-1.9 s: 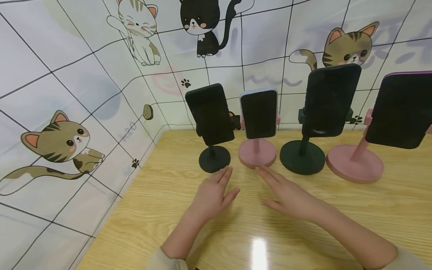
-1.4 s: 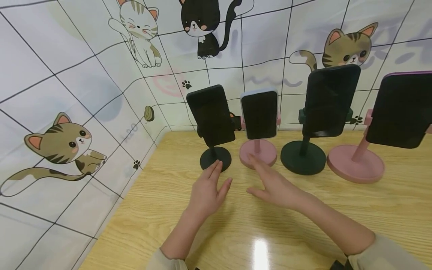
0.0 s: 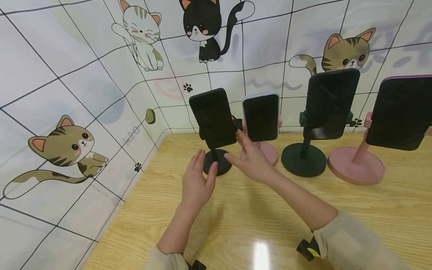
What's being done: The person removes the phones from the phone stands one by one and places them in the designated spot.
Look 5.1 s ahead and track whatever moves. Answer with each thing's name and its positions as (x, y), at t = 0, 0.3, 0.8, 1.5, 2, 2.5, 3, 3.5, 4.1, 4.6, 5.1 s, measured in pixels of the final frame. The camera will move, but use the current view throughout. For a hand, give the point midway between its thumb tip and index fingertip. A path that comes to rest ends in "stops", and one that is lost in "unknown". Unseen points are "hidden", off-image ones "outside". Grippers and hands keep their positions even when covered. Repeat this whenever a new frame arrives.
black phone: (213, 119) (213, 119) (213, 119) (212, 121) (211, 125) (214, 129) (220, 135) (237, 142) (273, 148) (292, 157) (298, 162)
black phone stand: (214, 151) (214, 151) (214, 151) (214, 153) (215, 154) (215, 157) (222, 166) (239, 178) (267, 187) (281, 195) (282, 198)
left hand: (212, 157) (209, 152) (204, 138) (207, 133) (207, 137) (209, 143) (215, 151) (230, 161) (262, 168) (277, 177) (281, 181)
right hand: (235, 142) (235, 137) (237, 130) (236, 128) (232, 133) (236, 138) (244, 145) (264, 157) (300, 168) (318, 177) (322, 181)

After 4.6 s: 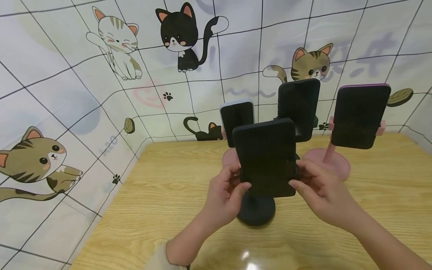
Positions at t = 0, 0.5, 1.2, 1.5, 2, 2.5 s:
black phone: (266, 158) (271, 163) (279, 168) stops
left hand: (253, 178) (258, 182) (260, 185) (261, 186) (261, 186) (272, 184)
right hand: (289, 176) (293, 180) (297, 186) (299, 186) (301, 177) (264, 172)

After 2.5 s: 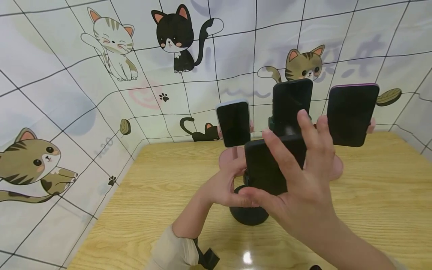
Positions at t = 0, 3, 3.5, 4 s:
left hand: (267, 181) (273, 171) (275, 175) (266, 170)

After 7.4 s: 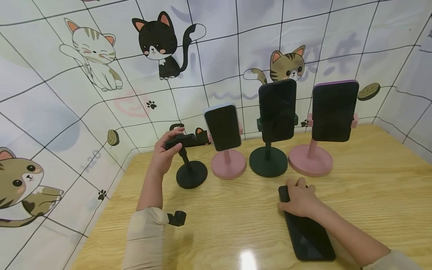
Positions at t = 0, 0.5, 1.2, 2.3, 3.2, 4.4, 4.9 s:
left hand: (184, 139) (184, 139) (184, 140) (177, 142) (213, 152) (215, 132) (218, 136)
right hand: (287, 195) (287, 194) (286, 195) (284, 195) (257, 168) (240, 125) (241, 128)

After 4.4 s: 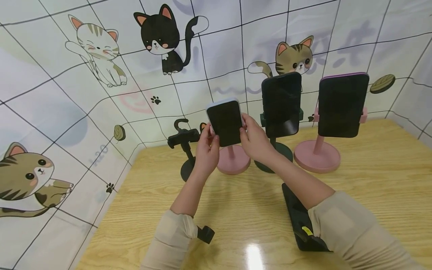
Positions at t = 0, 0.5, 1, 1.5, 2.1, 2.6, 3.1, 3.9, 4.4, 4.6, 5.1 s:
phone in light blue case: (225, 122) (227, 125) (227, 129) (227, 130) (228, 135) (240, 148) (251, 154) (258, 164) (254, 167) stops
pink phone stand: (231, 150) (231, 151) (231, 152) (231, 153) (231, 161) (242, 178) (249, 185) (252, 191) (249, 192) stops
left hand: (217, 128) (221, 132) (221, 136) (221, 138) (221, 143) (230, 157) (240, 166) (246, 175) (241, 179) (240, 178) (238, 177)
right hand: (243, 121) (244, 124) (246, 129) (246, 132) (247, 138) (261, 154) (271, 163) (278, 172) (273, 174) (273, 174) (267, 160)

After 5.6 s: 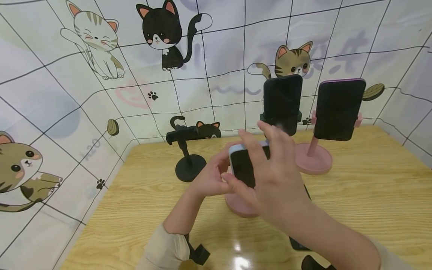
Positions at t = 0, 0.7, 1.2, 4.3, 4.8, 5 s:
phone in light blue case: (254, 167) (254, 163) (254, 165) (279, 186) (302, 192) (317, 196)
pink phone stand: (247, 190) (247, 189) (247, 188) (248, 186) (244, 182) (238, 174)
left hand: (249, 165) (253, 163) (254, 165) (261, 168) (253, 164) (248, 157)
right hand: (235, 155) (238, 149) (240, 150) (274, 184) (291, 174) (302, 175)

